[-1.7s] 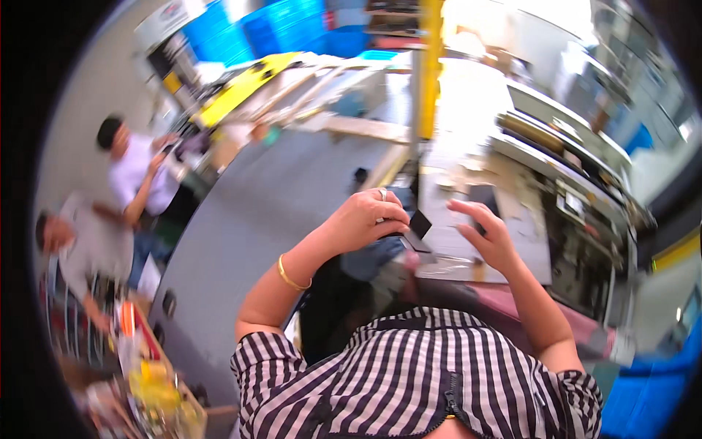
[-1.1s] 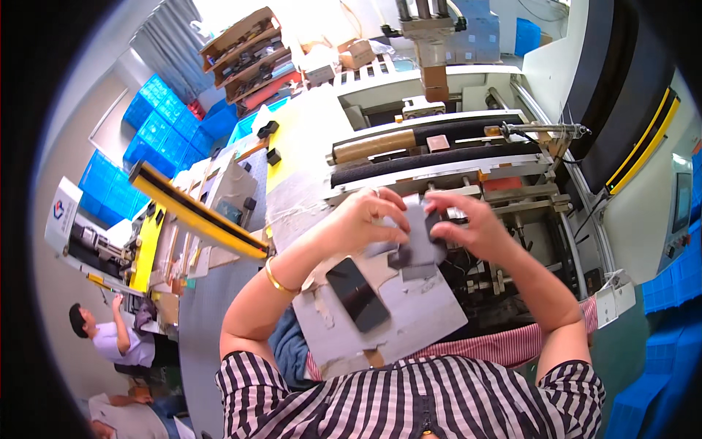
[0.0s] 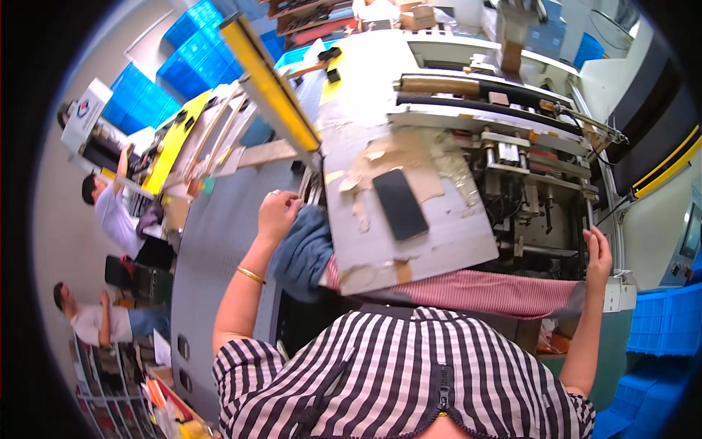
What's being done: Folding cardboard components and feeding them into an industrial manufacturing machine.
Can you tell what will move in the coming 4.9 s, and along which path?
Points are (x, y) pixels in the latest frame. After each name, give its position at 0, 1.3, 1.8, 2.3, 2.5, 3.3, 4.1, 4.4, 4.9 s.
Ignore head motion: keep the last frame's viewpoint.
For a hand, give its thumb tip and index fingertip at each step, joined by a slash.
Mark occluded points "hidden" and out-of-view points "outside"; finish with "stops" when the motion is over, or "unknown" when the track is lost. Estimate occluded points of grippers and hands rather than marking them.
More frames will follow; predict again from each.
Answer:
blue-gray cloth: (304, 252) (316, 253) (313, 249) (309, 245) (306, 251) (316, 251) (316, 249) (315, 247) (321, 255)
left hand: (304, 202)/(300, 199) (329, 226)/(314, 223) (327, 229)/(320, 220) (335, 281)/(320, 252) (336, 297)/(316, 268) (320, 266)/(306, 245) (317, 267)/(291, 246) (316, 258)/(294, 243) (278, 323)/(268, 316)
right hand: (594, 237)/(590, 227) (551, 261)/(554, 269) (549, 259)/(551, 265) (551, 256)/(553, 263) (552, 255)/(555, 263) (510, 232)/(506, 223) (315, 247)/(308, 232) (327, 258)/(323, 248) (303, 238)/(295, 230)

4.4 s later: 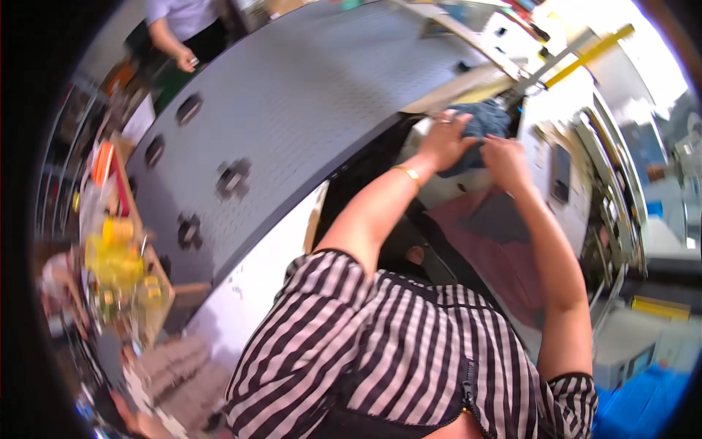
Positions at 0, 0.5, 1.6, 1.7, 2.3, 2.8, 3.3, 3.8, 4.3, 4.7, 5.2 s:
black cardboard box blank: (233, 179) (233, 179) (450, 104) (487, 107) (636, 226) (643, 182) (656, 174) hidden hidden hidden hidden
black cardboard box blank: (190, 230) (190, 230) (190, 230) (190, 230) (190, 230) (190, 230) (190, 230) (190, 230) (253, 158) (376, 60) (658, 227)
left hand: (474, 142)/(468, 114) (340, 164)/(337, 148) (415, 96)/(413, 92) (448, 96)/(447, 92) (614, 206)/(619, 203) (638, 171)/(644, 157) (628, 180)/(632, 172) (332, 104)/(327, 105) (256, 172)/(253, 174) (342, 86)/(341, 89) (583, 195)/(584, 190)
right hand: (486, 151)/(485, 141) (477, 119)/(473, 107) (463, 140)/(464, 121) (464, 160)/(466, 137) (614, 220)/(615, 201) (642, 182)/(644, 175) (652, 196)/(647, 187) (507, 155)/(507, 132) (458, 112)/(461, 116) (462, 126)/(461, 111) (580, 213)/(586, 192)

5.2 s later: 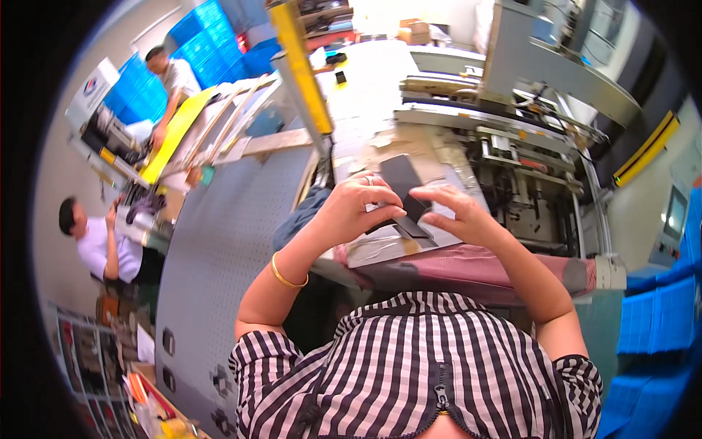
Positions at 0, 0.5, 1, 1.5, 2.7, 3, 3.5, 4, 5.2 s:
black cardboard box blank: (406, 215) (508, 144) (508, 61) hidden hidden hidden hidden hidden hidden
black cardboard box blank: (222, 380) (222, 380) (222, 380) (222, 380) (228, 273) (314, 210) (493, 162) (509, 68) hidden
black cardboard box blank: (222, 423) (222, 423) (222, 423) (222, 423) (222, 423) (222, 423) hidden hidden (229, 347)
left hand: (398, 212)/(396, 206) (471, 174)/(478, 157) (498, 64)/(492, 38) (360, 162)/(358, 165) (240, 271)/(245, 278) (335, 208)/(335, 204) (462, 182)/(465, 174) (494, 69)/(490, 51) (238, 353)/(228, 349)
right hand: (424, 221)/(415, 194) (496, 165)/(498, 137) (507, 65)/(510, 46) (447, 204)/(437, 202) (362, 296)/(371, 301) (413, 216)/(405, 198) (480, 187)/(473, 167) (511, 72)/(512, 62) (289, 267)/(286, 265)

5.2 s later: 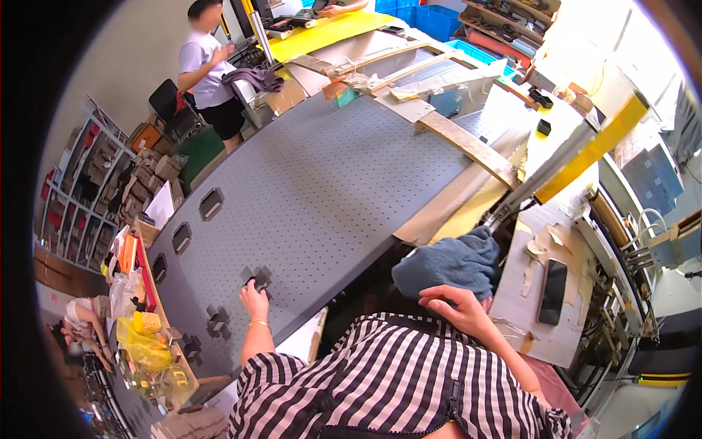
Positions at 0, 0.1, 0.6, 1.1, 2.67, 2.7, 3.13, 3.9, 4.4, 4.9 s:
black cardboard box blank: (258, 282) (256, 281) (458, 302) (616, 384) hidden hidden hidden hidden hidden hidden
black cardboard box blank: (217, 322) (217, 322) (217, 322) (217, 322) (217, 322) (217, 322) (257, 283) (571, 366) (640, 366) (665, 294)
left hand: (261, 290)/(253, 280) (262, 290)/(258, 281) (402, 251)/(402, 250) (582, 352)/(585, 350) (461, 221)/(463, 217) (427, 210)/(427, 209) (260, 291)/(253, 283) (511, 305)/(514, 299) (584, 336)/(591, 328) (634, 269)/(642, 254)
right hand: (431, 303)/(423, 293) (410, 303)/(402, 292) (469, 307)/(467, 292) (573, 357)/(580, 337) (526, 341)/(520, 334) (519, 339)/(512, 332) (410, 306)/(402, 293) (536, 321)/(547, 297) (589, 344)/(601, 324) (641, 280)/(645, 266)

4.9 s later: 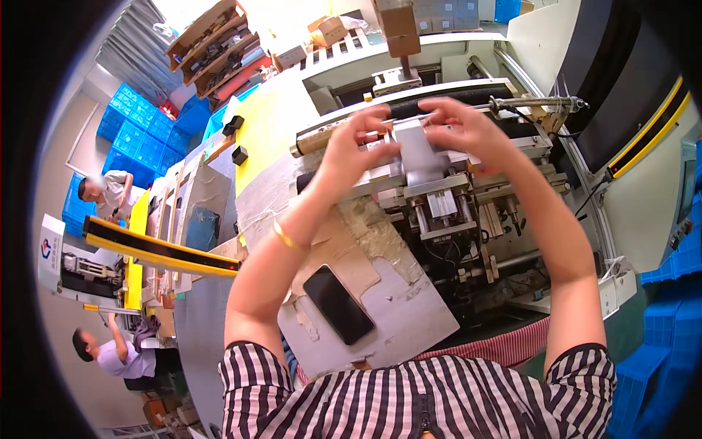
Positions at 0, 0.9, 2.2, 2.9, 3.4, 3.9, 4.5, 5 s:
black cardboard box blank: outside outside (318, 415) (413, 251) (413, 74) hidden hidden hidden
black cardboard box blank: outside outside outside outside outside outside (267, 434) (220, 425)
left hand: (396, 148)/(389, 114) (246, 327)/(249, 325) (324, 402)/(319, 395) (406, 263)/(405, 236) (400, 70)/(382, 35) (268, 297)/(269, 289) (278, 433)/(271, 433) (246, 385)/(246, 380)
right hand: (429, 136)/(421, 109) (354, 386)/(345, 379) (349, 385)/(331, 370) (430, 251)/(425, 205) (415, 65)/(410, 37) (375, 370)/(368, 365) (276, 415)/(273, 409) (281, 395)/(265, 385)

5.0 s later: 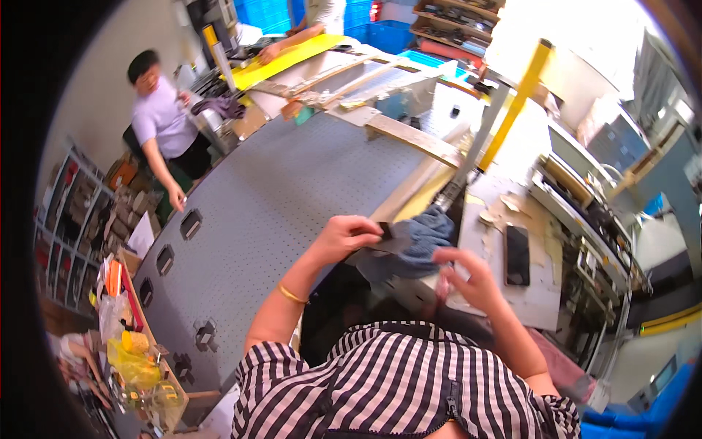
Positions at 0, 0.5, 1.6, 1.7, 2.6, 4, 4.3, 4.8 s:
black cardboard box blank: (383, 238) (571, 316) (619, 198) (619, 198) hidden hidden hidden hidden
black cardboard box blank: (205, 335) hidden hidden hidden (239, 303) (578, 277) (602, 233) (623, 199)
left hand: (376, 236)/(379, 233) (553, 304)/(559, 301) (624, 198)/(629, 168) (608, 207)/(613, 173) (237, 311)/(230, 303) (561, 282)/(572, 272) (598, 225)/(604, 210) (615, 199)/(619, 171)
right hand: (443, 273)/(439, 253) (553, 311)/(553, 293) (633, 199)/(639, 187) (647, 216)/(645, 208) (369, 290)/(361, 280) (584, 286)/(593, 266) (612, 232)/(616, 217) (647, 212)/(647, 205)

